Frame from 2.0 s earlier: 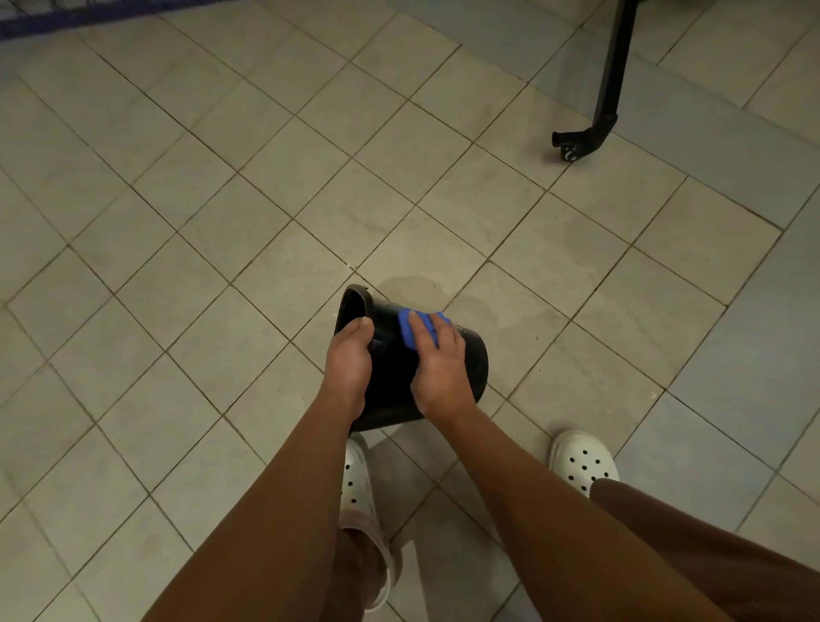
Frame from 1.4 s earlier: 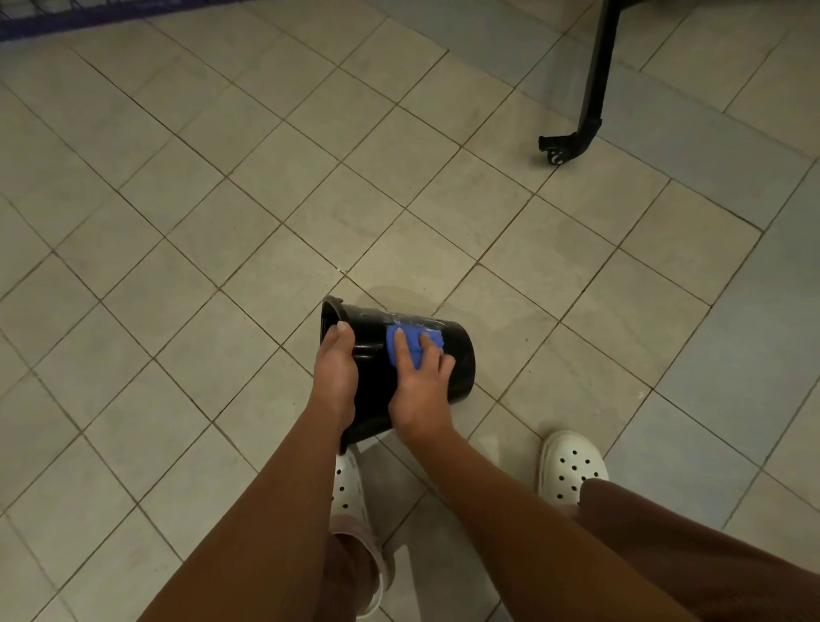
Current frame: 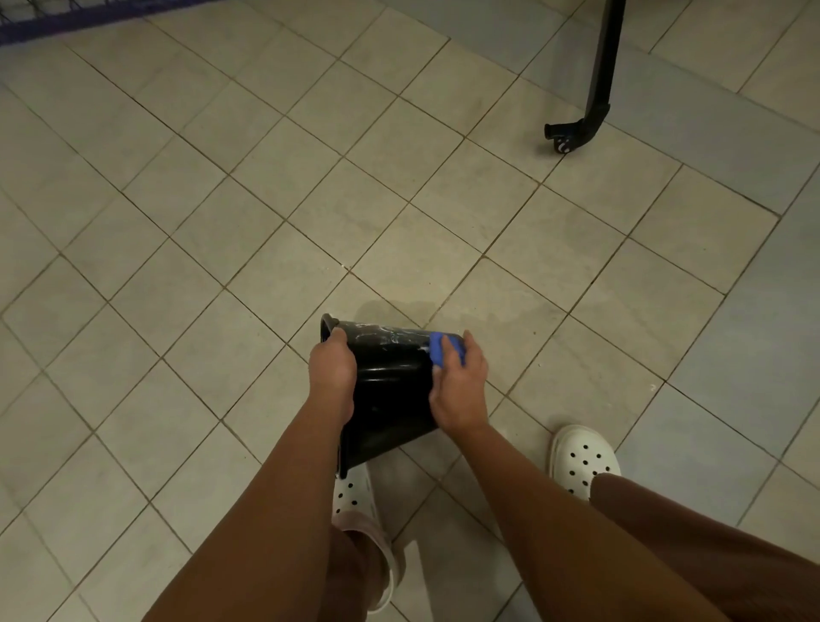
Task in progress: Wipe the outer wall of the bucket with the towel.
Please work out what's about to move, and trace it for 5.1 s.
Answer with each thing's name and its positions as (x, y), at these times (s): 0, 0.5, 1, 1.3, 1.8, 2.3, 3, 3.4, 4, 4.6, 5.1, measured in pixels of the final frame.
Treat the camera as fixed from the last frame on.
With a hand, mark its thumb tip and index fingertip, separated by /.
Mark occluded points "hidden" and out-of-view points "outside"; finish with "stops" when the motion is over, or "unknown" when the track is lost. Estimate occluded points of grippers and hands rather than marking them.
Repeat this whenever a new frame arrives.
black plastic bucket: (391, 385) (390, 385) (388, 387) (391, 384) (388, 378) (388, 374) (388, 370) (389, 370) stops
blue towel: (445, 348) (443, 354) (444, 361) (455, 369) (435, 366) (426, 367) (437, 349) (413, 347) (441, 348) (446, 362) (419, 350)
right hand: (437, 366)/(444, 335) (437, 376)/(449, 339) (437, 398)/(454, 351) (434, 403)/(464, 362) (417, 415)/(426, 364) (408, 422)/(416, 369) (436, 379)/(440, 332) (420, 374)/(417, 339) (445, 380)/(448, 338) (446, 398)/(445, 358) (420, 383)/(419, 339)

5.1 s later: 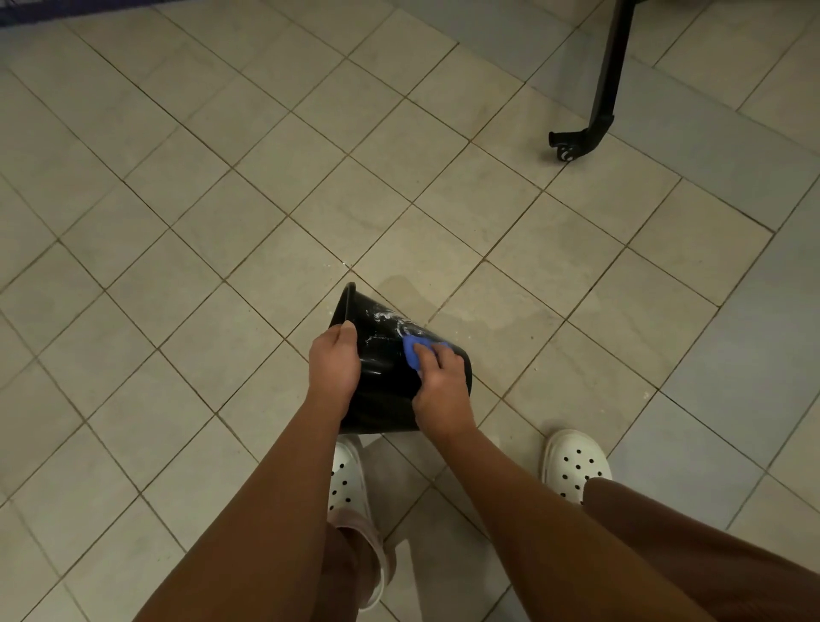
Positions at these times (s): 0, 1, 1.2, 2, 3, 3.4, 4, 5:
black plastic bucket: (395, 365) (405, 349) (406, 348) (408, 347) (410, 346) (407, 366) (408, 358) (392, 357)
blue towel: (419, 350) (401, 330) (405, 347) (418, 329) (407, 325) (404, 361) (427, 353) (440, 358)
left hand: (347, 325)/(366, 339) (361, 324)/(382, 332) (360, 325)/(377, 336) (365, 322)/(386, 327) (367, 328)/(385, 333) (354, 319)/(370, 341) (360, 326)/(380, 331) (343, 327)/(365, 335)
right hand: (419, 383)/(419, 339) (399, 370)/(400, 313) (390, 390)/(396, 332) (408, 368)/(421, 311) (401, 351)/(406, 311) (407, 400)/(391, 356) (417, 392)/(416, 339) (425, 390)/(439, 337)

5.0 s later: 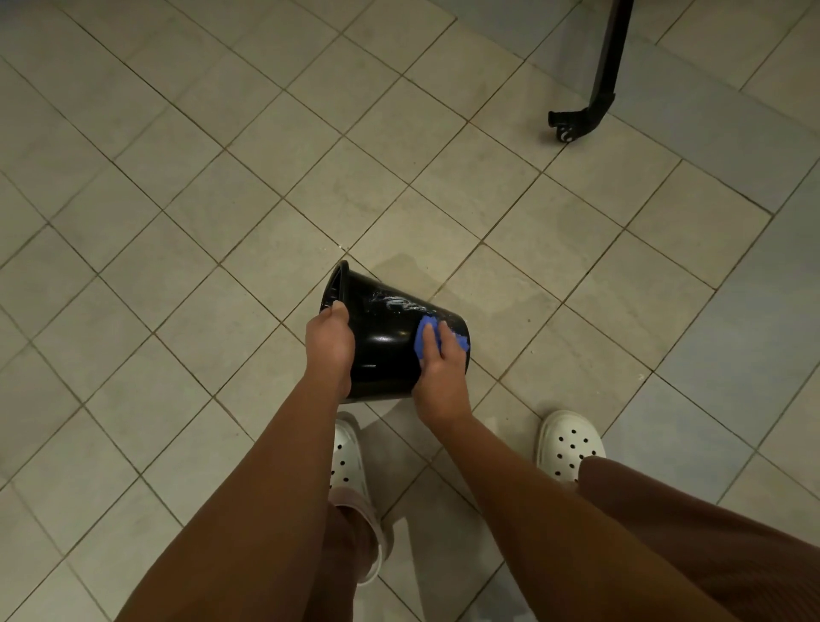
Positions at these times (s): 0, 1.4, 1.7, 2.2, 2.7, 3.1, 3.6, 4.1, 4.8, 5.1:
blue towel: (437, 339) (437, 329) (430, 324) (443, 332) (445, 336) (416, 334) (412, 342) (431, 337) (441, 329) (431, 332)
left hand: (339, 307)/(362, 316) (335, 306)/(355, 320) (334, 305)/(357, 318) (333, 304)/(356, 314) (330, 309)/(350, 315) (323, 308)/(342, 299) (325, 306)/(341, 298) (315, 297)/(335, 308) (318, 304)/(335, 307) (315, 303)/(329, 303)
right hand: (422, 371)/(436, 318) (427, 365)/(436, 313) (418, 362)/(429, 310) (434, 365)/(444, 313) (444, 361)/(449, 315) (406, 378)/(403, 324) (389, 395)/(397, 335) (422, 370)/(423, 330) (437, 365)/(445, 311) (409, 367)/(418, 314)

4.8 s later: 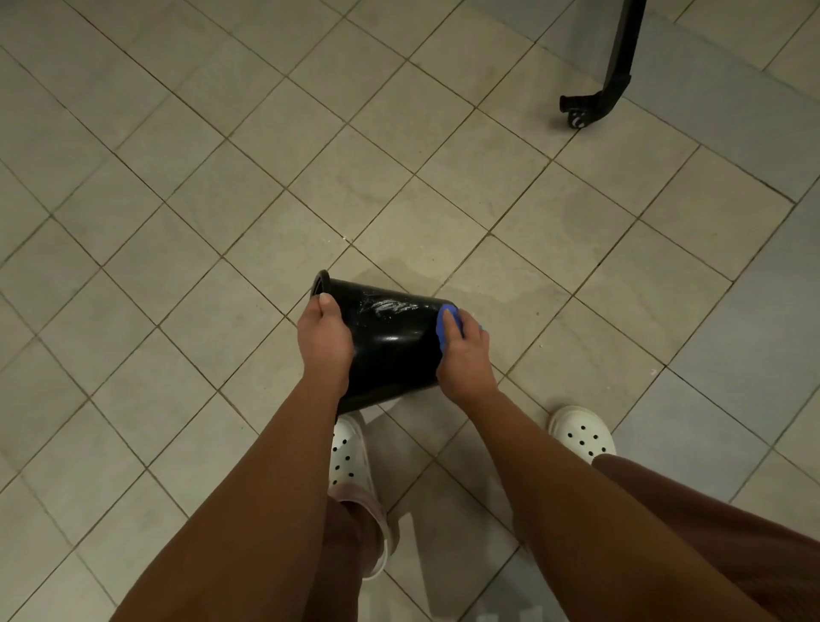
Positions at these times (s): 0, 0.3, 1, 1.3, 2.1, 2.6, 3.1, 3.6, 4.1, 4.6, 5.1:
black plastic bucket: (383, 341) (382, 343) (386, 334) (381, 337) (386, 336) (385, 336) (384, 336) (386, 335) (403, 346) stops
blue towel: (447, 323) (438, 326) (449, 326) (431, 317) (448, 336) (438, 328) (438, 321) (433, 316) (417, 311) (404, 317) (405, 321)
left hand: (321, 297)/(339, 301) (318, 297)/(333, 297) (340, 286)/(360, 304) (336, 290)/(358, 302) (349, 286)/(367, 302) (343, 288)/(362, 302) (344, 287)/(370, 290) (352, 284)/(375, 287) (357, 299)/(379, 304) (351, 297)/(372, 302) (350, 296)/(373, 303)
right hand: (443, 360)/(452, 304) (415, 361)/(424, 307) (445, 361)/(456, 309) (424, 350)/(430, 299) (428, 372)/(450, 319) (417, 365)/(435, 311) (416, 359)/(433, 303) (416, 353)/(429, 297) (405, 340)/(408, 283) (385, 347)/(377, 292) (384, 356)/(373, 302)

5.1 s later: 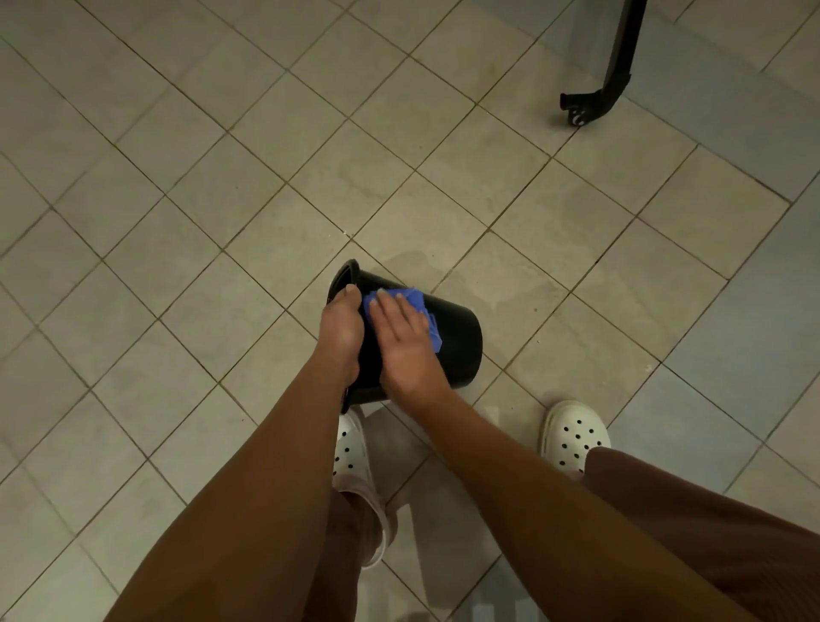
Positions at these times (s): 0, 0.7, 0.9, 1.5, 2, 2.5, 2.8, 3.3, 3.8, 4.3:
black plastic bucket: (402, 339) (402, 336) (404, 337) (394, 344) (405, 349) (402, 337) (399, 329) (391, 335) (391, 331) (385, 349)
blue towel: (406, 314) (432, 299) (423, 317) (415, 322) (388, 310) (397, 311) (436, 313) (445, 324) (461, 325) (451, 318)
left hand: (352, 289)/(374, 297) (365, 291)/(389, 294) (364, 293)/(389, 294) (355, 274)/(376, 301) (356, 289)/(380, 304) (355, 281)/(389, 299) (356, 280)/(379, 290) (342, 281)/(364, 294) (341, 281)/(364, 294) (329, 282)/(339, 301)
right hand: (385, 348)/(374, 295) (417, 326)/(422, 273) (394, 343)/(403, 285) (415, 343)/(422, 314) (374, 351)/(369, 296) (375, 342)/(374, 289) (415, 348)/(433, 296) (422, 356)/(440, 305) (443, 357)/(470, 308) (436, 350)/(447, 298)

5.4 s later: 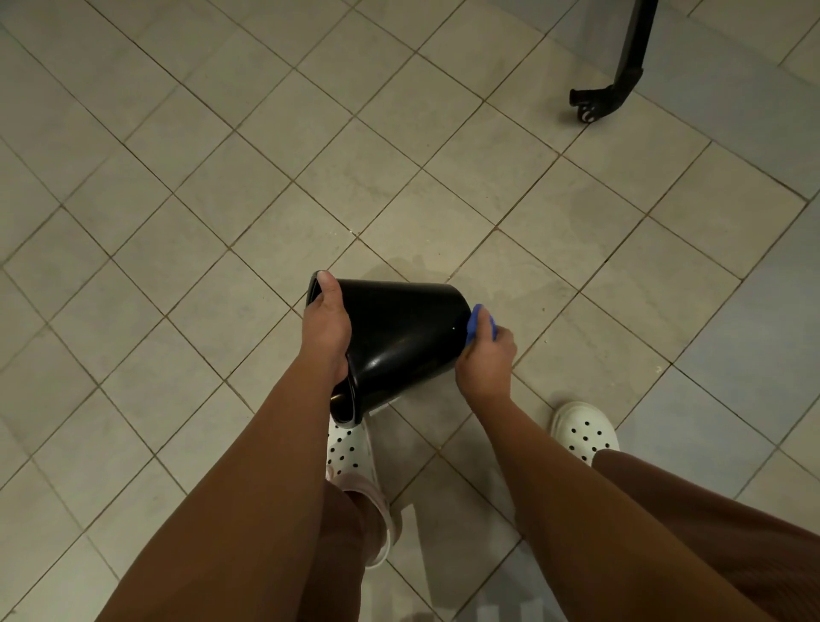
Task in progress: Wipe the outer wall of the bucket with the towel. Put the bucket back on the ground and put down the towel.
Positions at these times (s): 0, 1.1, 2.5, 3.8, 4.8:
black plastic bucket: (387, 339) (386, 339) (375, 322) (358, 303) (371, 292)
blue towel: (479, 323) (479, 321) (451, 319) (462, 349) (472, 328)
left hand: (322, 268)/(343, 295) (320, 266)/(342, 290) (317, 250)/(328, 260) (379, 239)/(374, 251) (453, 241)/(431, 250)
right hand: (447, 328)/(469, 314) (460, 349)/(482, 301) (440, 353)/(458, 305) (456, 374)/(467, 343) (469, 344)/(479, 312)

